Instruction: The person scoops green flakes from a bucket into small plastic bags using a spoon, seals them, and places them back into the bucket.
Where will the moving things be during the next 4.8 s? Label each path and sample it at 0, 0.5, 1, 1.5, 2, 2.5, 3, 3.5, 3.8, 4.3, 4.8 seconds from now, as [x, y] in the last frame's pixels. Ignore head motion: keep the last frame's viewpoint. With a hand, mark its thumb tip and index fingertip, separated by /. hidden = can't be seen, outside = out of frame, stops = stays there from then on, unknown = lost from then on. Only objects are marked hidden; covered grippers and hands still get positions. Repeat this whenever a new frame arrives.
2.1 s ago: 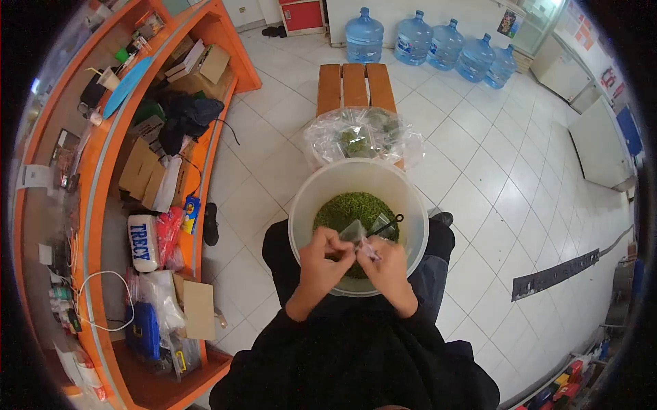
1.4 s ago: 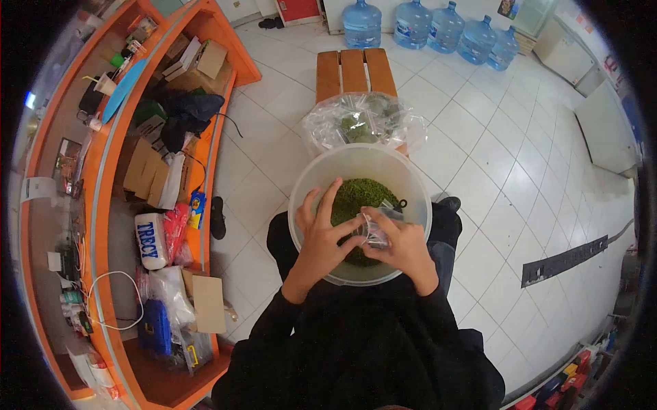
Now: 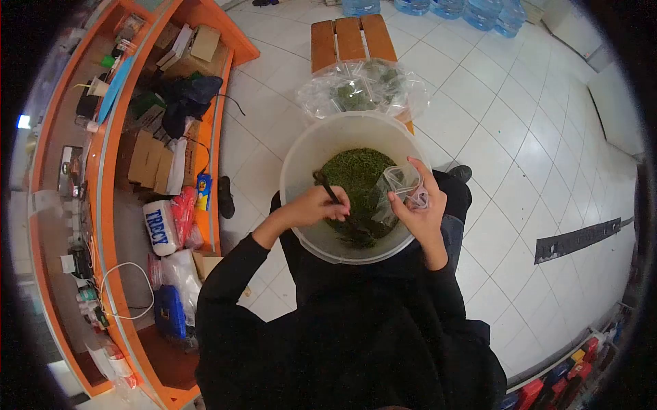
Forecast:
black long-handled spoon: [339, 207] [364, 226] [317, 208] [283, 193] [296, 218] hidden hidden hidden [394, 191] stops
small clear zip bag: [397, 184] [393, 186] [391, 186] [367, 201] [372, 190] [346, 218] [352, 221] [353, 228] [357, 225] [363, 106] hidden
bunch of empty clear bags: [417, 200] [414, 198] [412, 200] [385, 205] [396, 194] [393, 215] [405, 211] [397, 210] [391, 224] [408, 225] [395, 221]
left hand: [347, 209]/[346, 211] [369, 227]/[366, 225] [315, 195]/[319, 202] [273, 191]/[280, 189] [304, 234]/[296, 211] [331, 218]/[332, 208] [327, 214]/[304, 202] [342, 219]/[313, 196] [353, 224]/[345, 211] [351, 87]/[346, 76] [399, 209]/[409, 185]
right hand: [391, 195]/[408, 163] [389, 195]/[405, 162] [385, 196]/[403, 162] [363, 221]/[364, 184] [364, 206]/[376, 169] [359, 209]/[371, 195] [378, 198]/[382, 197] [370, 202]/[374, 199] [364, 214]/[368, 210] [385, 215]/[390, 196] [427, 199]/[411, 171]

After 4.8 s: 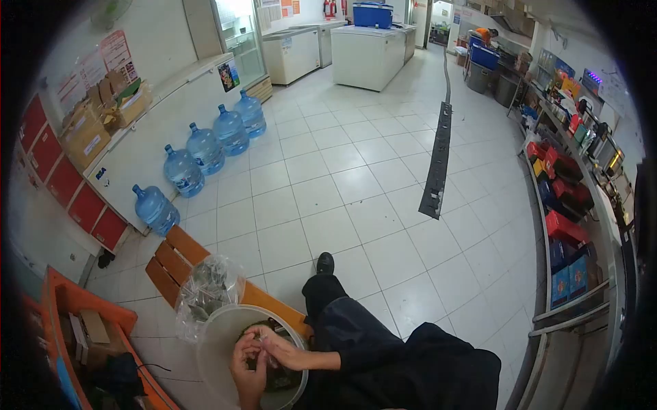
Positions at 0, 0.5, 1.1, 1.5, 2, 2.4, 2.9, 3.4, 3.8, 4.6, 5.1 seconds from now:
black long-handled spoon: [269, 341] [269, 341] [269, 341] [269, 341] [269, 341] [269, 341] [269, 341] [257, 344] [249, 364] [276, 371] [270, 375]
small clear zip bag: hidden [253, 368] [245, 370] [260, 387] [249, 375] [252, 367] [257, 332] stops
bunch of empty clear bags: [271, 361] [260, 368] [272, 344] [277, 379] [267, 371] [269, 378] [271, 330] stops
left hand: [266, 354]/[253, 339] [250, 372]/[246, 369] [232, 384]/[212, 374] [265, 398]/[247, 397] [258, 391]/[247, 388] [255, 383]/[248, 379] [238, 356]/[232, 350] [259, 345]/[257, 343] [249, 358]/[250, 357] [280, 371]/[282, 374] [275, 374]/[280, 375]
right hand: [264, 337]/[248, 331] [251, 374]/[237, 365] [257, 341]/[258, 338] [267, 390]/[268, 388] [263, 381]/[261, 374] [264, 385]/[259, 377] [258, 350]/[244, 320] [258, 347]/[248, 319] stops

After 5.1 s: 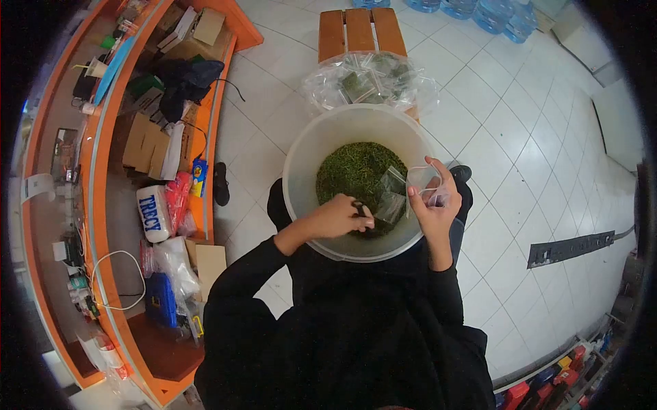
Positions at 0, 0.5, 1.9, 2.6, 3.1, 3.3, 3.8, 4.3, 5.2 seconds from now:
black long-handled spoon: [360, 212] [308, 200] [315, 215] [362, 154] stops
small clear zip bag: [422, 182] [413, 182] [380, 193] [355, 216] [363, 214] [366, 215] [378, 174] hidden hidden
bunch of empty clear bags: [437, 198] [432, 199] [400, 194] [408, 220] [409, 217] [407, 221] [424, 208] [412, 191] [404, 226]
left hand: [371, 220]/[370, 224] [281, 180]/[287, 188] [300, 237]/[301, 221] [335, 202]/[331, 192] [341, 202]/[317, 189] [350, 204]/[319, 186] [368, 152]/[361, 141] [401, 199]/[408, 183] [295, 184]/[286, 177]
right hand: [407, 187]/[428, 161] [397, 195]/[419, 165] [368, 204]/[389, 171] [377, 204]/[383, 195] [381, 197]/[385, 193] [378, 200]/[382, 195] [397, 195]/[404, 179] [410, 186]/[411, 167] [381, 214]/[377, 222]

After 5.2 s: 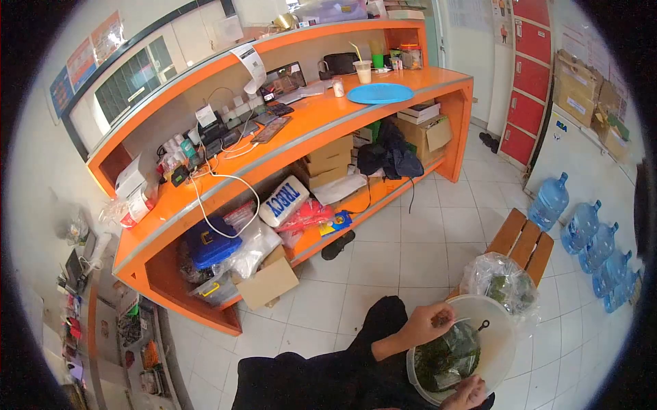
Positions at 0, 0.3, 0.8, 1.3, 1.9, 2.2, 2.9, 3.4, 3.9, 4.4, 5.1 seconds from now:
black long-handled spoon: [473, 334] [473, 334] [473, 334] [473, 334] [465, 345] [452, 359] [434, 344] [443, 323] [433, 334] [478, 349] [478, 349]
small clear zip bag: [459, 336] [458, 351] [460, 352] [469, 365] [491, 372] [492, 375] [498, 374] [478, 364] [478, 358] [476, 362] [465, 366]
bunch of empty clear bags: [475, 391] [466, 378] [472, 374] [463, 375] [491, 386] [494, 387] [496, 387] [482, 374] [482, 370] [478, 378] [478, 381]
left hand: [453, 325]/[452, 316] [451, 358]/[448, 343] [449, 355]/[446, 347] [451, 367]/[461, 359] [476, 345]/[470, 338] [466, 364]/[462, 360] [451, 329]/[446, 334] [453, 312]/[453, 315] [438, 330]/[444, 327] [464, 362]/[472, 357] [465, 360]/[469, 351]
right hand: [473, 376]/[462, 379] [456, 362]/[460, 357] [463, 365]/[481, 360] [454, 377]/[480, 353] [480, 375]/[507, 365] [483, 374]/[507, 366] [484, 372]/[510, 365] [466, 369]/[488, 353] [465, 363]/[489, 350] [465, 364]/[491, 357] [473, 366]/[474, 365]

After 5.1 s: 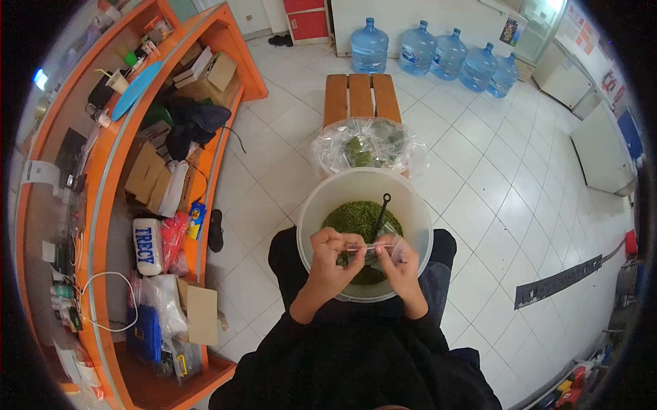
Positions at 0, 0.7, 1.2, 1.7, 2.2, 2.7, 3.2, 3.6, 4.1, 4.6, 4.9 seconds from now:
black long-handled spoon: [381, 217] [381, 217] [381, 217] [381, 217] [381, 217] [381, 217] [381, 217] [381, 217] [376, 233] [355, 254] [371, 263]
small clear zip bag: [368, 256] [378, 151] hidden hidden hidden hidden hidden hidden hidden hidden hidden
small clear zip bag: hidden hidden [377, 253] [355, 263] [340, 251] [360, 251] [367, 261] [414, 232] [443, 235] stops
bunch of empty clear bags: [398, 256] [421, 240] hidden hidden hidden hidden hidden hidden hidden hidden hidden
left hand: [362, 251]/[355, 242] [379, 147]/[372, 142] [378, 259]/[379, 248] [341, 264]/[331, 247] [348, 265]/[338, 256] [351, 258]/[350, 246] [356, 262]/[359, 251] [374, 223]/[366, 214] [384, 238]/[374, 242] [361, 256]/[362, 259] [377, 268]/[376, 269]
right hand: [377, 248]/[377, 246] [428, 235]/[423, 223] [387, 248]/[385, 246] [361, 250]/[366, 245] [360, 253]/[365, 256] [367, 249]/[375, 255] [367, 270]/[366, 235] [396, 242]/[423, 211] [432, 242]/[458, 216] stops

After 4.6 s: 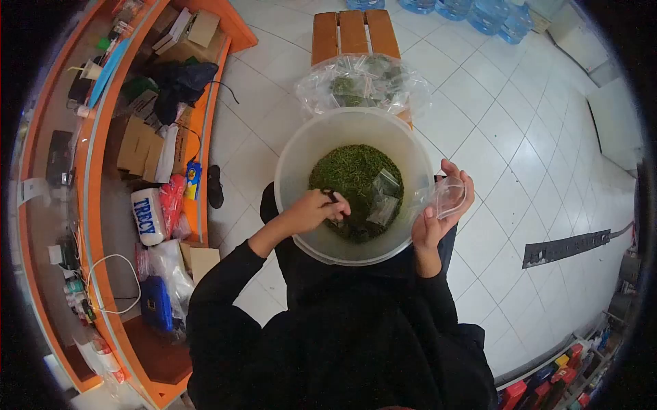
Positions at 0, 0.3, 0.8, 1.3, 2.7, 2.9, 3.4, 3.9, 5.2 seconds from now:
black long-handled spoon: [340, 210] [360, 221] [318, 214] [364, 221] [310, 232] [319, 210] [364, 178] stops
small clear zip bag: [443, 197] [442, 196] [429, 195] [427, 192] [376, 194] [381, 197] [351, 217] [357, 221] hidden
left hand: [348, 212]/[351, 214] [366, 227]/[367, 227] [306, 195]/[314, 205] [366, 223]/[362, 223] [297, 251]/[299, 242] [313, 238]/[306, 215] [325, 217]/[325, 210] [340, 214]/[312, 194] [390, 211]/[389, 202]
right hand: [426, 208]/[466, 171] [425, 205]/[465, 169] [411, 202]/[443, 168] [412, 202]/[440, 167] [372, 209]/[381, 168] [371, 208]/[389, 169] [360, 215]/[368, 202] [378, 211]/[379, 208] [418, 190]/[422, 178]

